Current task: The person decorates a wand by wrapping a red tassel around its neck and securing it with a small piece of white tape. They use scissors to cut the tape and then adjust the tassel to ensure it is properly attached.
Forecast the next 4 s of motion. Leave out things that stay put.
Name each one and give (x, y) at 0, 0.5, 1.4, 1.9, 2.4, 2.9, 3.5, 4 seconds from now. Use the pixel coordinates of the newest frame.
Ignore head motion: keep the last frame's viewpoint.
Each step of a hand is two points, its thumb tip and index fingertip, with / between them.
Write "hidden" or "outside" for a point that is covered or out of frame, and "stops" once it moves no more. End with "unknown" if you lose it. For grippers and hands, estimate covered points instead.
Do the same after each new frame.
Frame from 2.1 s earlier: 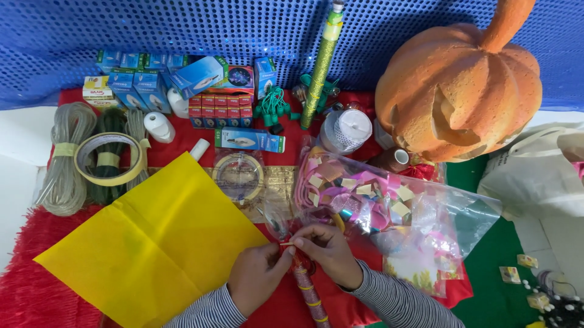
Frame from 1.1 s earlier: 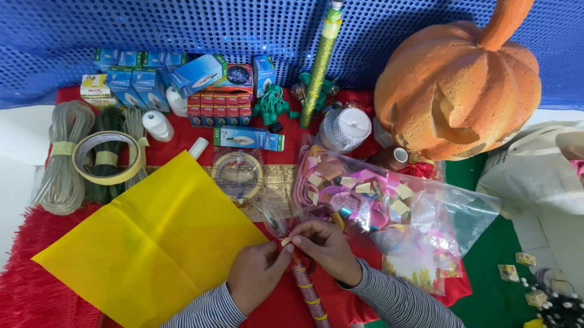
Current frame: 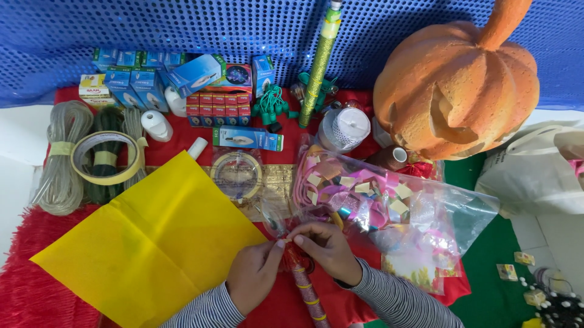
left hand: (283, 241)/(276, 268) (285, 238)/(289, 261) (286, 241)/(288, 260) (292, 246)/(283, 269) (293, 246)/(295, 267) (283, 242)/(294, 270) (307, 258)/(300, 239) (293, 259)/(301, 237)
right hand: (295, 236)/(287, 238) (297, 232)/(289, 235) (306, 226)/(296, 220) (294, 240)/(283, 241) (297, 240)/(289, 245) (299, 241)/(293, 246) (305, 226)/(297, 222) (316, 211)/(295, 214)

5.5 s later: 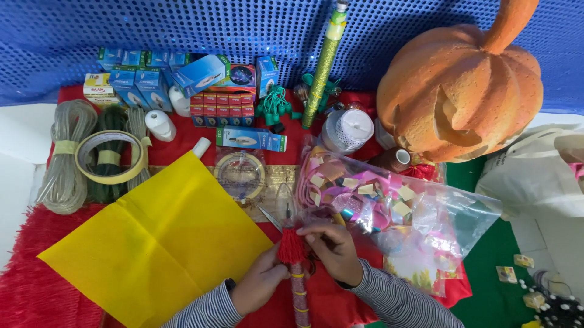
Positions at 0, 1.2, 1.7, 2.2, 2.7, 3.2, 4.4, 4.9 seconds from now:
purple wand with clear bulb and red tassel: (296, 265) (300, 271) (286, 255) (266, 233) (220, 207) (223, 201) (190, 226) (185, 242)
left hand: (291, 271)/(306, 256) (308, 274)/(310, 266) (292, 244)/(287, 242) (267, 226)/(263, 214) (214, 207)/(217, 205) (277, 236)/(275, 231) (270, 241)/(260, 230) (278, 246)/(266, 235)
right hand: (310, 233)/(298, 232) (307, 237)/(294, 239) (307, 241)/(333, 246) (311, 245)/(333, 257) (290, 259)/(274, 259) (286, 258)/(282, 231) (318, 240)/(296, 238) (313, 234)/(297, 248)

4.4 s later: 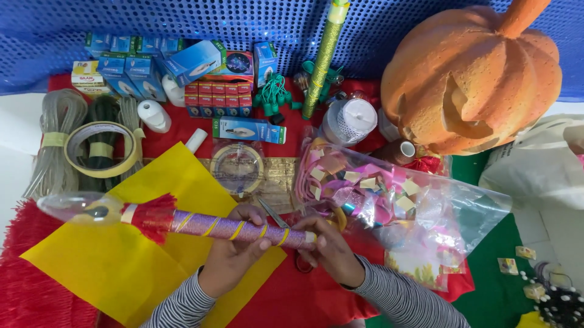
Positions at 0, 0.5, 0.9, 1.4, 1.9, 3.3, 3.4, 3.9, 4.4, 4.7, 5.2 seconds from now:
purple wand with clear bulb and red tassel: (185, 222) (181, 239) (183, 240) (183, 245) (196, 222) (236, 185) (237, 184) (242, 176) (235, 183) (231, 189) (233, 188)
left hand: (268, 237)/(258, 225) (276, 243)/(265, 232) (278, 246)/(268, 235) (278, 247)/(269, 235) (268, 234)/(260, 201) (249, 209)/(261, 216) (246, 210)/(256, 216) (248, 213)/(247, 231) (240, 223)/(241, 217) (245, 239)/(245, 226) (242, 228)/(246, 215)
right hand: (318, 236)/(295, 233) (313, 230)/(296, 244) (312, 241)/(304, 254) (310, 245)/(301, 246) (312, 240)/(301, 233) (345, 204)/(318, 203) (344, 202)/(317, 202) (345, 202)/(316, 215) (344, 204)/(315, 225) (344, 207)/(315, 223) (342, 206)/(312, 210)

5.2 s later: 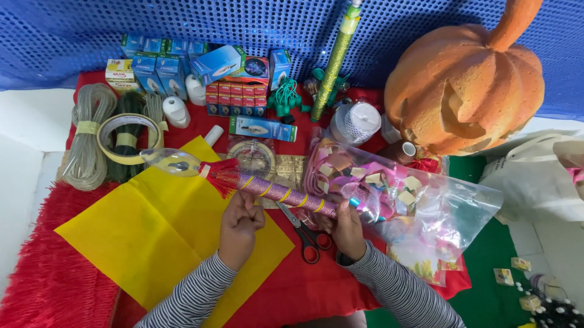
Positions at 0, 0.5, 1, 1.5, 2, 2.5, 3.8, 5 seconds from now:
purple wand with clear bulb and red tassel: (245, 181) (244, 183) (244, 184) (243, 185) (243, 185) (243, 187) (237, 193) (221, 215)
left hand: (251, 220)/(257, 205) (258, 213)/(258, 218) (262, 222)/(255, 233) (263, 225)/(266, 231) (261, 221)/(254, 234) (263, 237)/(272, 244) (262, 206)/(269, 198) (265, 209)/(263, 201)
right hand: (346, 201)/(317, 205) (349, 201)/(317, 208) (349, 200)/(319, 213) (347, 200)/(316, 210) (346, 199)/(318, 213) (342, 199)/(321, 221) (340, 205)/(317, 212) (318, 211)/(319, 192)

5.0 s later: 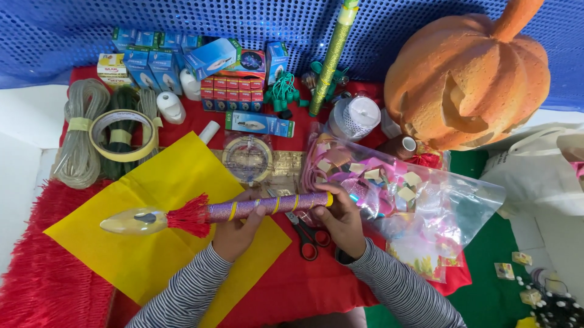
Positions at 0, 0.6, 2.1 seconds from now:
purple wand with clear bulb and red tassel: (219, 212) (225, 220) (210, 187)
left hand: (263, 206)/(261, 198) (272, 212)/(273, 211) (267, 212)/(261, 204)
right hand: (317, 208)/(318, 188) (342, 190)/(320, 217) (318, 206)/(298, 212)

